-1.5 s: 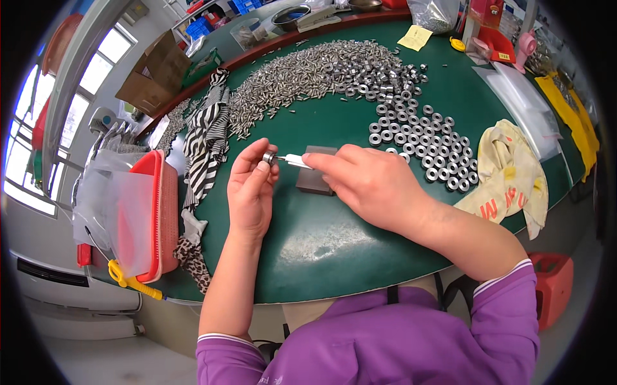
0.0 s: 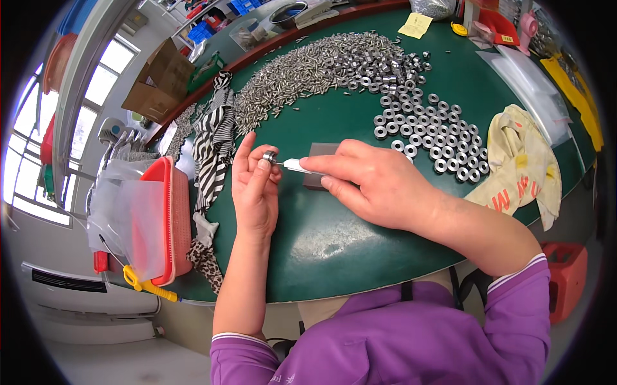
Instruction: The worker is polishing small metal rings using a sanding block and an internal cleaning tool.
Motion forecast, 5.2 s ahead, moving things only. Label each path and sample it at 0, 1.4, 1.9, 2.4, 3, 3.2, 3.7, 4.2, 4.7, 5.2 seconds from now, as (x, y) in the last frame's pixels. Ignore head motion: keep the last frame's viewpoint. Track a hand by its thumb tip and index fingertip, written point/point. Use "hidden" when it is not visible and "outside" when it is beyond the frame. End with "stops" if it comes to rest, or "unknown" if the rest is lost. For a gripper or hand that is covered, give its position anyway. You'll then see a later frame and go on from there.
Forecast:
small metal ring: (270, 158) (274, 158) (278, 156) (274, 156) (272, 158) (273, 158) (275, 161) (281, 162) (267, 151) (245, 156)
white craft knife: (299, 167) (305, 157) (310, 158) (322, 165) (313, 161) (309, 162) (323, 162) (326, 155) (322, 125) (291, 167)
left hand: (265, 160)/(253, 133) (266, 157)/(267, 137) (273, 158)/(263, 134) (268, 158)/(261, 134) (259, 157)/(267, 143) (263, 158)/(266, 140) (266, 157)/(262, 136) (272, 157)/(271, 140) (252, 154)/(263, 139) (231, 166)/(236, 149)
right hand: (335, 182)/(308, 162) (337, 181)/(320, 159) (340, 179)/(319, 160) (333, 170)/(323, 166) (334, 174)/(316, 160) (333, 180)/(313, 164) (337, 180)/(319, 166) (339, 174)/(320, 164) (362, 139)/(345, 121) (349, 159)/(336, 141)

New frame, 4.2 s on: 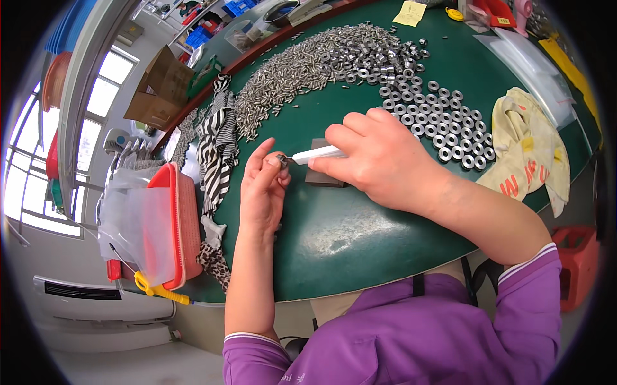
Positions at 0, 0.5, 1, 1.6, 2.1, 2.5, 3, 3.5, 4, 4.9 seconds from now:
small metal ring: (282, 161) (267, 151) (245, 158) (220, 261) (227, 270) (246, 266) (253, 278) (252, 281) (251, 282) (262, 283)
white craft knife: (320, 153) (311, 123) (278, 173) (245, 245) stops
gray sanding block: (327, 164) (327, 164) (327, 164) (327, 164) (326, 165) (327, 173) (239, 267) (243, 265) (249, 278) (238, 248)
left hand: (272, 156)/(271, 140) (253, 155)/(263, 139) (232, 169)/(236, 151) (211, 272)/(212, 245) (221, 279)/(221, 263) (241, 273)/(239, 260) (261, 285)/(222, 266) (265, 286)/(209, 269) (264, 284)/(206, 269) (268, 289)/(215, 267)
right hand: (340, 170)/(319, 161) (363, 132)/(344, 116) (351, 154)/(336, 136) (351, 161)/(331, 139) (341, 179)/(332, 144) (345, 186)/(325, 145) (271, 287)/(219, 215) (281, 286)/(221, 222) (291, 293)/(223, 235) (270, 268)/(217, 191)

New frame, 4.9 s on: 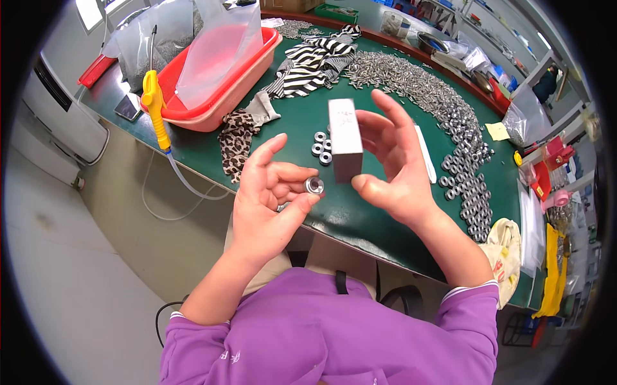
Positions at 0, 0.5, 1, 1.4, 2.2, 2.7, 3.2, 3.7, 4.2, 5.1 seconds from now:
small metal ring: (314, 186) (309, 181) (304, 176) (300, 173) (314, 187) (308, 183) (303, 178) (269, 172) (161, 203) (101, 270)
gray sanding block: (345, 140) (317, 172) (311, 177) (334, 144) (326, 154) (346, 133) (386, 132) (384, 138) stops
yellow air blow gun: (153, 106) (153, 106) (153, 106) (153, 106) (153, 106) (153, 106) (153, 106) (153, 106) (153, 106) (126, 233)
left hand: (311, 196)/(278, 135) (305, 196)/(275, 133) (309, 195)/(281, 134) (293, 175)/(282, 145) (319, 192)/(290, 140) unknown
right hand: (355, 178)/(375, 92) (337, 210)/(349, 118) (336, 208)/(348, 118) (349, 175)/(363, 101) (338, 189)/(353, 111) (355, 156)/(376, 98) (389, 149)/(400, 101) (376, 144)/(376, 105) (155, 149)/(161, 94) (136, 254)/(136, 239)

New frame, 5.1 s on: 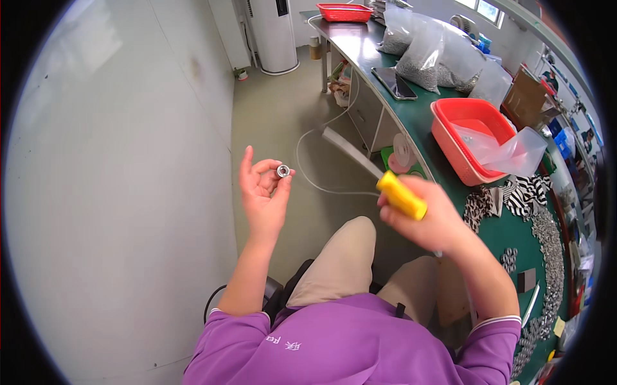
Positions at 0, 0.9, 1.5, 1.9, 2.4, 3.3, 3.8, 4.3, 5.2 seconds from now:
small metal ring: (282, 170) (282, 163) (296, 170) (290, 169) (297, 169) (319, 179) (438, 174) hidden hidden
yellow air blow gun: (401, 195) (389, 239) (386, 236) (387, 238) (383, 236) (440, 121) (465, 127) stops
left hand: (286, 176)/(252, 146) (273, 161)/(281, 154) (286, 166)/(294, 163) (275, 165)/(285, 159) (299, 173)/(297, 154) (314, 178)/(316, 168) (435, 179)/(444, 165) (474, 133)/(470, 131) (487, 253)/(496, 246)
right hand: (384, 214)/(387, 203) (379, 252)/(386, 243) (378, 249)/(386, 240) (379, 250)/(388, 242) (378, 248)/(385, 238) (423, 118)/(448, 123) (424, 326)/(414, 309) (418, 324)/(410, 317) (411, 325)/(405, 320)

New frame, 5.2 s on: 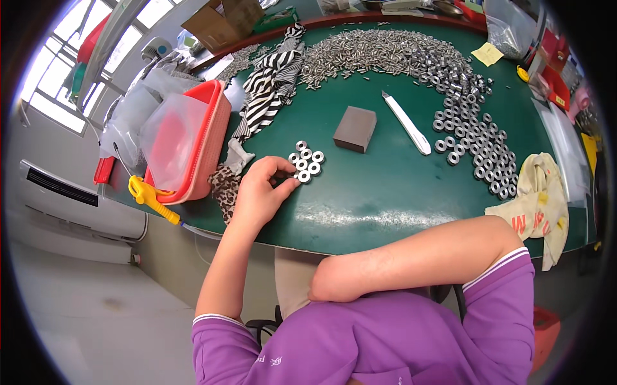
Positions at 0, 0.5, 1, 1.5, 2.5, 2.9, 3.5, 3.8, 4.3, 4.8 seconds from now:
gray sanding block: (355, 129) (355, 129) (356, 112) (328, 125) (313, 144) (343, 86) (317, 123) (332, 95) (326, 114) (333, 96)
small metal ring: (292, 172) (297, 117) (315, 115) hidden hidden (313, 115) (314, 122) (315, 126) stops
left hand: (293, 183)/(288, 167) (302, 125)/(282, 91) (318, 125)/(299, 91) (319, 128)/(289, 89) (317, 127)/(295, 91) (311, 124)/(300, 95) (306, 119)/(310, 111) stops
right hand: (329, 298)/(324, 296) (348, 147)/(343, 124) (361, 135)/(364, 95) (341, 162)/(329, 108) (331, 174)/(314, 121) (348, 117)/(353, 67) (333, 159)/(317, 102) (343, 126)/(339, 74) (337, 151)/(327, 96) (343, 125)/(336, 77)

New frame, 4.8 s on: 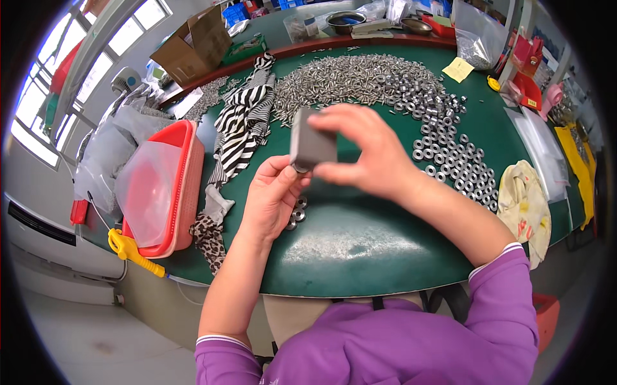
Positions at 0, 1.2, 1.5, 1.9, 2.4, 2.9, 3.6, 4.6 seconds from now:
gray sanding block: (313, 140) (317, 138) (312, 160) (309, 150) (331, 120) (329, 122) (300, 176) (324, 130)
small metal ring: (300, 169) hidden hidden hidden (298, 164) (294, 157) hidden (298, 158)
left hand: (288, 168)/(292, 156) (283, 162)/(292, 150) (287, 164)/(294, 155) (286, 163)/(294, 153) (282, 164)/(291, 153) (281, 162)/(289, 148) (292, 165)/(291, 147) (295, 164)/(282, 140)
right hand: (326, 169)/(317, 121) (327, 172)/(321, 121) (325, 193)/(311, 144) (321, 183)/(310, 136) (338, 149)/(339, 108) (335, 151)/(336, 108) (315, 211)/(299, 162) (332, 159)/(334, 119)

